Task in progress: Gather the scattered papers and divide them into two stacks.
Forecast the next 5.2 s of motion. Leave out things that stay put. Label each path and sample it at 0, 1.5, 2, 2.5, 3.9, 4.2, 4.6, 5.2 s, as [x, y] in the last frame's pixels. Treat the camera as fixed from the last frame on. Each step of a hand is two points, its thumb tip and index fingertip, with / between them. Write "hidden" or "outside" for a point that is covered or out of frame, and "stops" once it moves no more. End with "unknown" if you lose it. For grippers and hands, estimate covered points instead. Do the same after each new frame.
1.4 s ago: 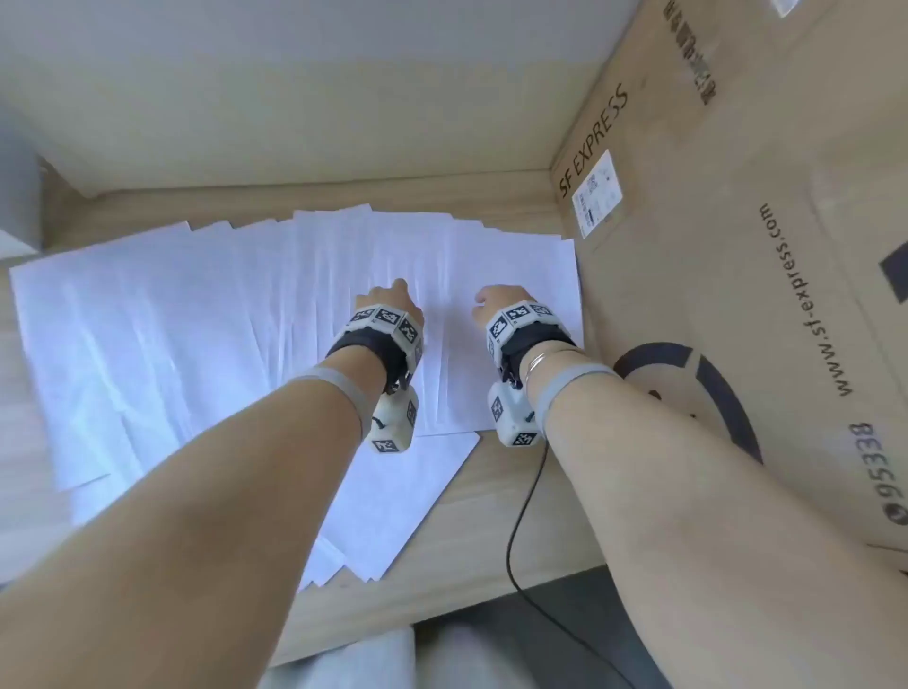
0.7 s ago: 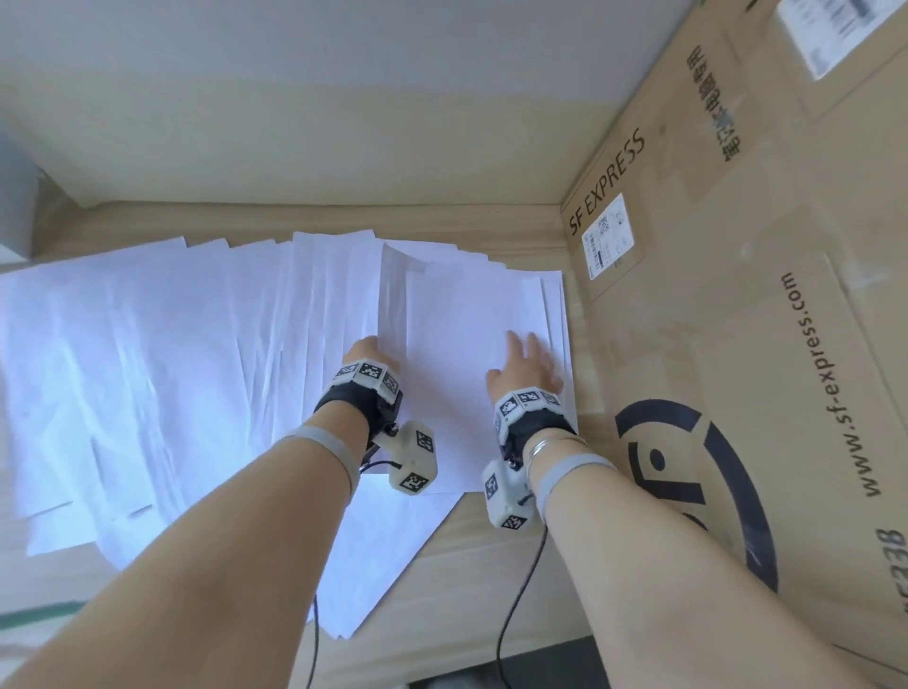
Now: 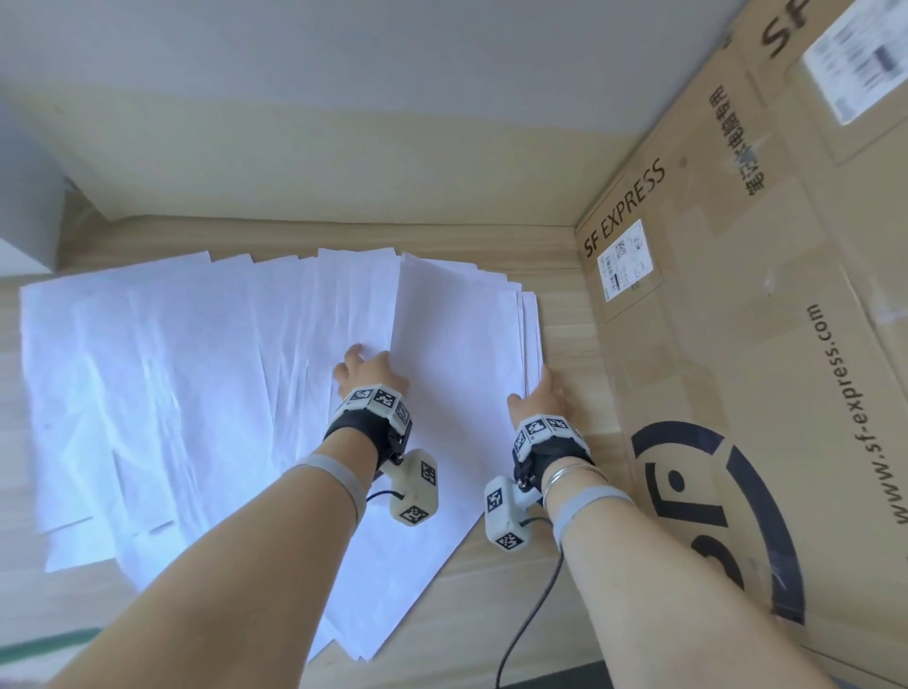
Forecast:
stack of white paper: [457, 372] [429, 280] [400, 291] [372, 284] [261, 389] [252, 391] [254, 394] [241, 398]
left hand: [389, 385]/[389, 368] [351, 306]/[323, 265] [337, 293]/[303, 242] [310, 332]/[303, 325] [207, 426]/[207, 422] [195, 432]/[197, 426] [205, 431]/[206, 422] [168, 449]/[168, 436]
right hand: [516, 396]/[545, 368] [504, 335]/[512, 301] [458, 311]/[473, 288] [438, 335]/[437, 331] [460, 410]/[471, 404] [503, 379]/[520, 369] [421, 405]/[440, 389] [357, 393]/[380, 376]

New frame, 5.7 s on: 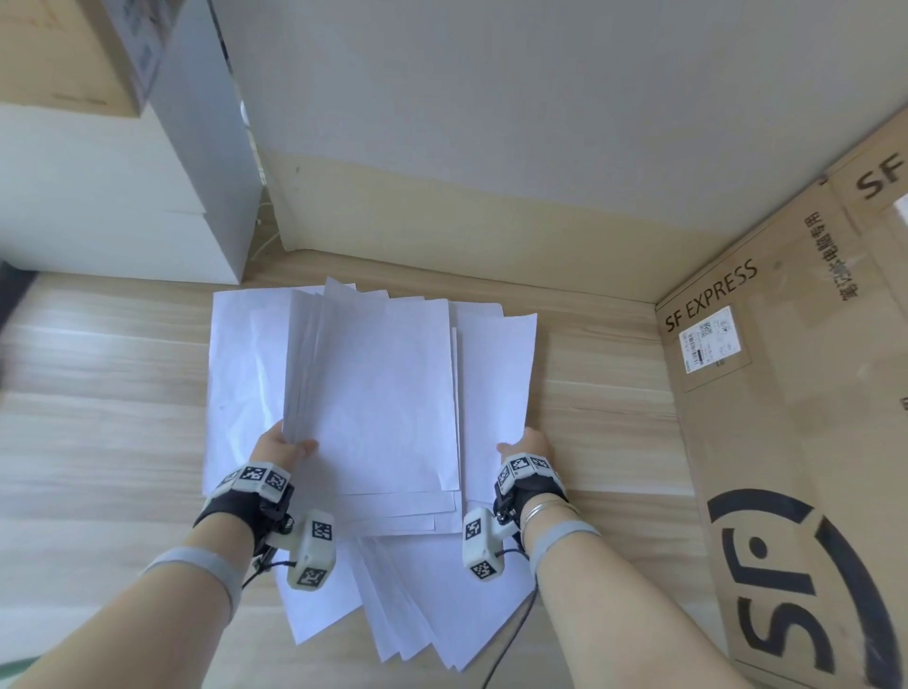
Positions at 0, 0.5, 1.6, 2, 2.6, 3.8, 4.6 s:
stack of white paper: [376, 409] [373, 410] [334, 400] [343, 400] [429, 355] [450, 364] [507, 395]
left hand: [311, 446]/[307, 435] [300, 446]/[305, 441] [269, 443]/[263, 431] [280, 441]/[276, 429] [353, 370]/[343, 366] [382, 370]/[373, 360] [347, 437]/[324, 363]
right hand: [507, 445]/[518, 437] [581, 388]/[583, 394] [495, 433]/[512, 432] [544, 394]/[551, 400] [491, 379]/[501, 370] [481, 385]/[492, 373] [546, 434]/[551, 451]

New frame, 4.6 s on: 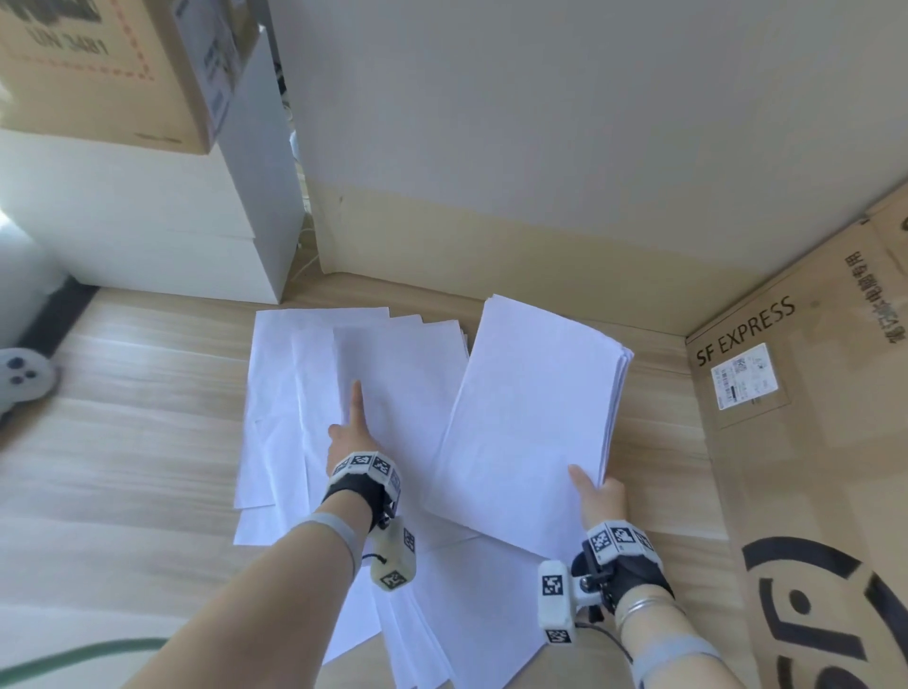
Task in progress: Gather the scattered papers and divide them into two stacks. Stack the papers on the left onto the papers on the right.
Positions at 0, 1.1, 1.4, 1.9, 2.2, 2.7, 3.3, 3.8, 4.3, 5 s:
stack of white paper: [532, 423] [555, 438] [585, 435] [497, 412] [505, 429] [529, 438] [528, 435] [541, 441] [542, 439] [549, 429]
left hand: [372, 457]/[354, 383] [387, 433]/[373, 393] [357, 366]/[336, 332] [445, 415]/[409, 364] [456, 469]/[437, 381] [390, 428]/[371, 382] [361, 444]/[344, 375] [374, 417]/[339, 406] [370, 416]/[357, 407] [374, 389]/[359, 384]
right hand: [572, 466]/[576, 483] [593, 484]/[597, 487] [615, 480]/[620, 486] [554, 458]/[553, 455] [566, 434]/[553, 462] [575, 488]/[579, 469] [577, 489]/[580, 472] [587, 494]/[590, 479] [594, 496]/[598, 481] [572, 477]/[575, 465]

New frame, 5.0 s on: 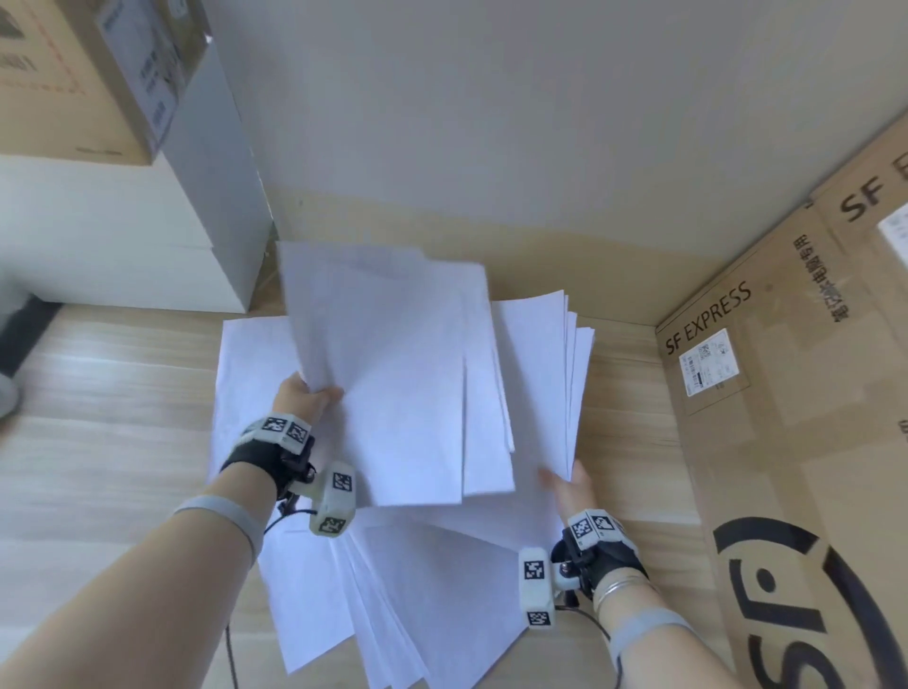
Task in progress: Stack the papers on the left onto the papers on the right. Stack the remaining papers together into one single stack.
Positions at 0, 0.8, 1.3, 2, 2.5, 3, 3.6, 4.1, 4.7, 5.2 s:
stack of white paper: [518, 423] [458, 353] [458, 377] [453, 373] [446, 378] [450, 380] [452, 384] [448, 372] [502, 403] [515, 405]
left hand: [339, 392]/[325, 388] [408, 395]/[370, 354] [409, 369]/[378, 316] [414, 311]/[378, 260] [368, 269]/[363, 296] [374, 265]/[386, 272] [389, 393]/[382, 371] [388, 391]/[366, 393] [337, 456]/[301, 400] [358, 516]/[356, 499]
right hand: [541, 470]/[545, 458] [515, 419]/[518, 408] [497, 410]/[510, 413] [531, 335]/[545, 332] [529, 324]/[540, 326] [499, 371]/[512, 363] [482, 411]/[501, 401] [498, 419]/[503, 435] [535, 450]/[543, 465] [545, 459]/[549, 470]

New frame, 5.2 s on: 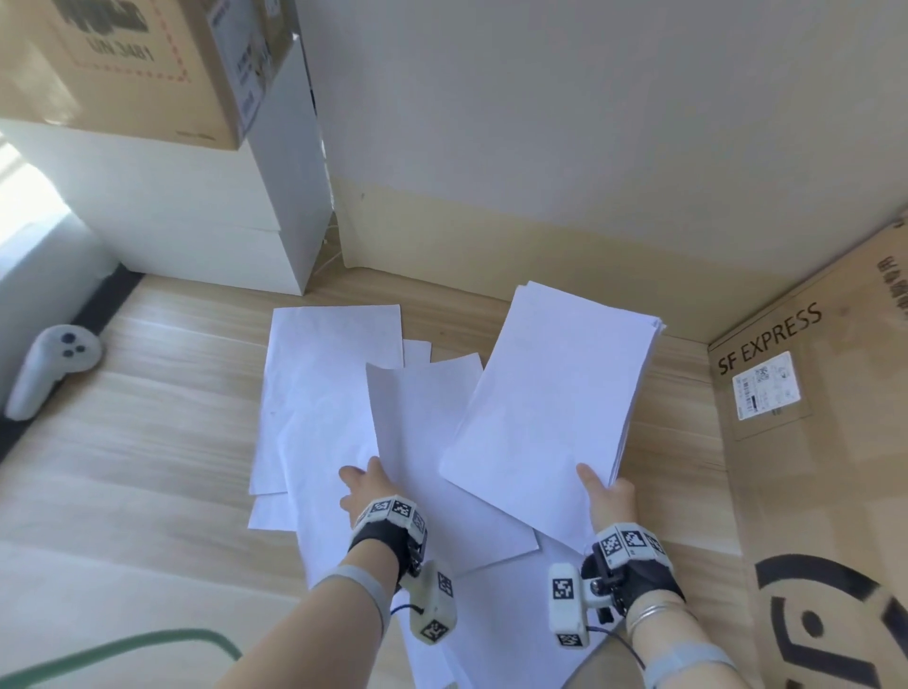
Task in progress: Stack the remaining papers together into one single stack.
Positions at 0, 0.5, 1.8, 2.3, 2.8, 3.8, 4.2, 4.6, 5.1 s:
stack of white paper: [553, 409] [567, 409] [588, 426] [577, 424] [487, 410] [508, 354] [497, 360] [468, 342] [343, 380]
loose white paper sheets: [348, 455] [348, 455] [348, 455] [348, 455] [348, 455] [348, 455] [348, 455] [348, 455] [434, 543]
left hand: [391, 499]/[389, 483] [372, 400]/[374, 399] [330, 393]/[318, 372] [318, 351]/[309, 355] [436, 416]/[411, 386] [439, 354]/[415, 278] [439, 367]/[427, 342] [420, 381]/[407, 373] [296, 425]/[290, 433]
right hand: [581, 466]/[583, 479] [591, 467]/[591, 476] [620, 482]/[625, 489] [600, 473]/[607, 478] [539, 460]/[528, 467] [538, 392]/[564, 359] [524, 395]/[537, 383] [519, 372]/[520, 368] [497, 513]/[533, 455]

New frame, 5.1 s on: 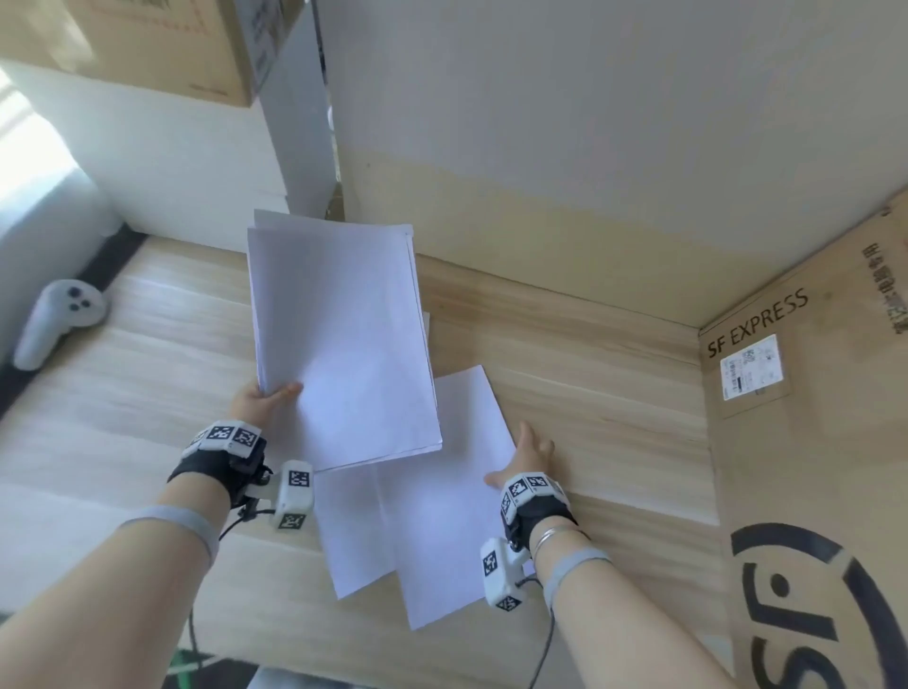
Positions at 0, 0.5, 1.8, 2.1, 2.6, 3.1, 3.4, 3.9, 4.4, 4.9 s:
stack of white paper: [343, 344] [292, 366] [282, 351] [287, 348] [339, 367] [435, 359] [469, 301] [465, 305] [465, 307] [455, 319]
loose white paper sheets: [426, 504] [346, 480] [327, 394] [343, 381] [444, 322] hidden hidden hidden hidden hidden
left hand: [297, 385]/[291, 392] [238, 404]/[232, 405] [225, 382]/[228, 378] [231, 378]/[233, 378] [284, 391]/[279, 396] [357, 366]/[365, 378] [380, 329]/[384, 309] [419, 270]/[384, 211] [393, 213]/[395, 208] [422, 299]/[388, 212]
right hand: [487, 476]/[524, 425] [421, 441]/[435, 436] [405, 417]/[443, 402] [434, 415]/[448, 410] [534, 382]/[541, 388] [474, 392]/[491, 383] [500, 357]/[517, 345] [529, 290]/[559, 276] [572, 264]/[582, 255] [499, 332]/[512, 320]

